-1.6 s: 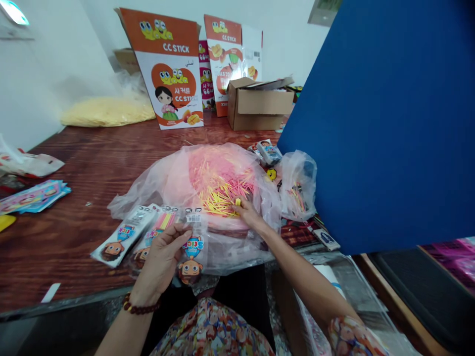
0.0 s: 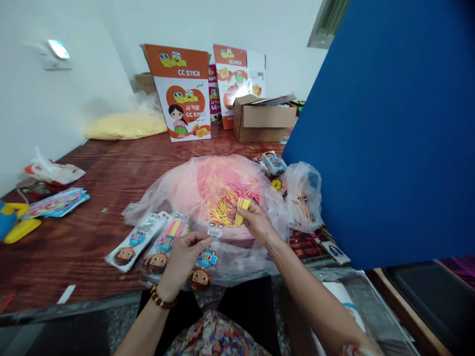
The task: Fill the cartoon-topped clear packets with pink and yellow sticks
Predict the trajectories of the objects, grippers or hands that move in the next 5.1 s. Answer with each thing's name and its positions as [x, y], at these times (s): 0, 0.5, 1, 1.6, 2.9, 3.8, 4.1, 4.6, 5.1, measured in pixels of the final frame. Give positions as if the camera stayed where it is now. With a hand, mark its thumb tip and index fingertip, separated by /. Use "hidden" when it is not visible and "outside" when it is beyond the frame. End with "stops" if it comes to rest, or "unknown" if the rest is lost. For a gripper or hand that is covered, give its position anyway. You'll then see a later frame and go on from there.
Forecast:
clear cartoon packet: [207, 257] [206, 262] [208, 269] [213, 269] [213, 252] [207, 250] [204, 251] [189, 249] [170, 242]
bunch of pink and yellow sticks: [242, 210] [234, 208] [220, 227] [243, 215] [218, 240] [207, 236] [204, 238] [191, 237] [172, 231]
left hand: [215, 239]/[212, 243] [212, 241]/[210, 248] [214, 245]/[211, 256] [216, 249]/[217, 263] [213, 236]/[218, 235] [212, 245]/[213, 238] [210, 246]/[211, 237] [185, 244]/[186, 236] [170, 241]/[166, 241]
right hand: [239, 209]/[237, 208] [230, 204]/[228, 202] [222, 235]/[220, 239] [242, 206]/[241, 204] [228, 233]/[229, 235] [208, 237]/[213, 237] [206, 237]/[214, 237] [196, 233]/[202, 237] [181, 243]/[192, 247]

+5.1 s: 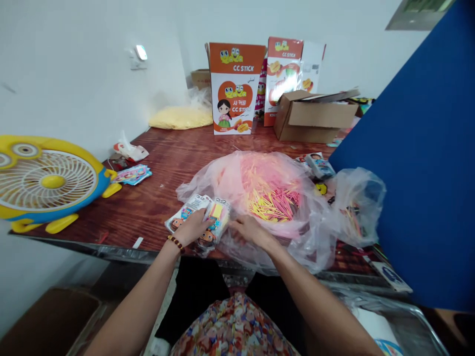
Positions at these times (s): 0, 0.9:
clear cartoon packet: [214, 222] [211, 235]
bunch of pink and yellow sticks: [216, 213] [210, 236]
left hand: [214, 221]/[210, 220] [211, 242]/[204, 219]

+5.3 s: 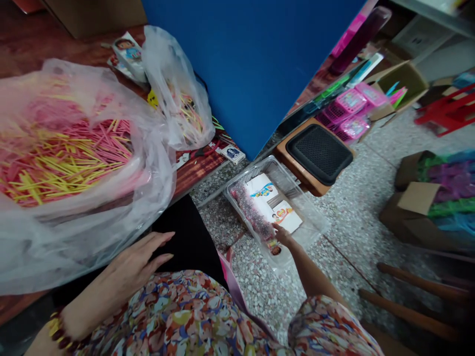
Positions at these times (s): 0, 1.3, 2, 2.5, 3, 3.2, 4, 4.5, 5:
bunch of pink and yellow sticks: hidden hidden hidden hidden hidden hidden [78, 135] [88, 149] [93, 152]
left hand: [168, 258]/[174, 237] outside outside outside outside outside outside outside outside
right hand: [277, 236]/[270, 226] [178, 196]/[156, 185] [102, 184]/[103, 185] [92, 188]/[99, 187] [103, 189]/[104, 183] [98, 190]/[105, 187] [79, 151]/[85, 151] [86, 162]/[93, 165] [89, 165]/[96, 165]

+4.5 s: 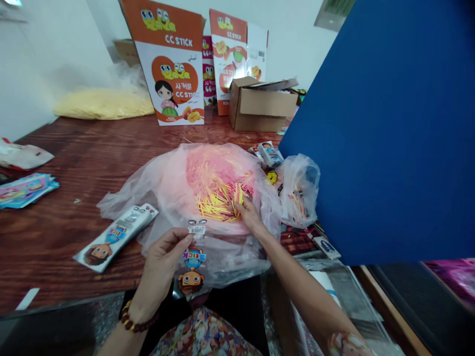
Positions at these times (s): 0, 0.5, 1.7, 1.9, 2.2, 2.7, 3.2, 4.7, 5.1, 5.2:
clear cartoon packet: [194, 257] [194, 260] [195, 257] [193, 261] [200, 258] [197, 256] [188, 245] [84, 255] [143, 246] [146, 246]
bunch of pink and yellow sticks: [238, 196] [239, 199] [212, 216] [216, 213] [237, 204] [221, 213] [202, 231] [124, 234] [157, 237] [159, 236]
left hand: [193, 238]/[190, 238] [194, 239]/[192, 240] [209, 234]/[205, 241] [208, 234]/[205, 246] [206, 237]/[205, 246] [206, 234]/[208, 237] [204, 222]/[206, 221] [142, 238]/[140, 235] [152, 231]/[150, 221] [141, 226]/[138, 218]
right hand: [234, 203]/[232, 205] [234, 205]/[234, 206] [215, 226]/[214, 228] [218, 220]/[218, 223] [238, 194]/[233, 193] [220, 209]/[216, 205] [217, 221]/[207, 202] [217, 199]/[217, 201] [223, 212]/[221, 213] [215, 215]/[215, 215]

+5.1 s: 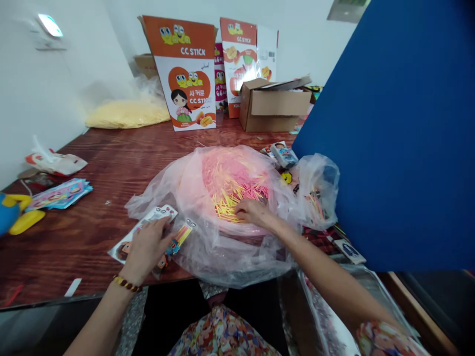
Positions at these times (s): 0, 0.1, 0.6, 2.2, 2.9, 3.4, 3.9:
clear cartoon packet: hidden hidden [148, 229] hidden [174, 244] [176, 247] [186, 252]
left hand: [174, 230]/[172, 220] [164, 225]/[161, 217] [156, 218]/[146, 218] unknown
right hand: [239, 213]/[237, 214] [231, 216]/[231, 216] [229, 215]/[227, 216] [234, 222]/[233, 221] [245, 218]/[242, 221] [248, 206]/[247, 208] [247, 209]/[249, 210]

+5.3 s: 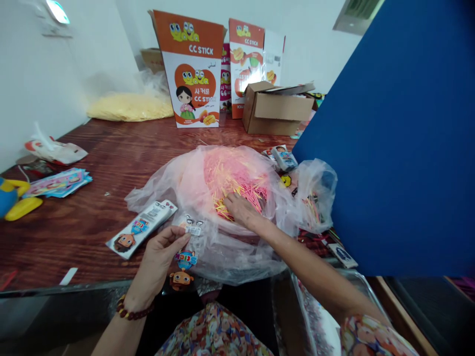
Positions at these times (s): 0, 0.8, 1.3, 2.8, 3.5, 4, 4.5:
clear cartoon packet: [187, 255] [209, 256] [205, 260] [211, 256] [211, 256] [211, 253] [208, 253]
bunch of pink and yellow sticks: [227, 201] [257, 202] [224, 218] [248, 214] [247, 217] stops
left hand: [193, 236]/[184, 235] [217, 234]/[212, 236] [215, 236]/[212, 244] [218, 234]/[217, 244] [216, 236]/[217, 245] [218, 233]/[221, 236] [214, 234]/[215, 240]
right hand: [229, 207]/[225, 208] [253, 198]/[250, 200] [225, 227]/[226, 232] [247, 207]/[245, 209] [247, 210]/[242, 213] [245, 215]/[241, 216] [244, 210]/[238, 214]

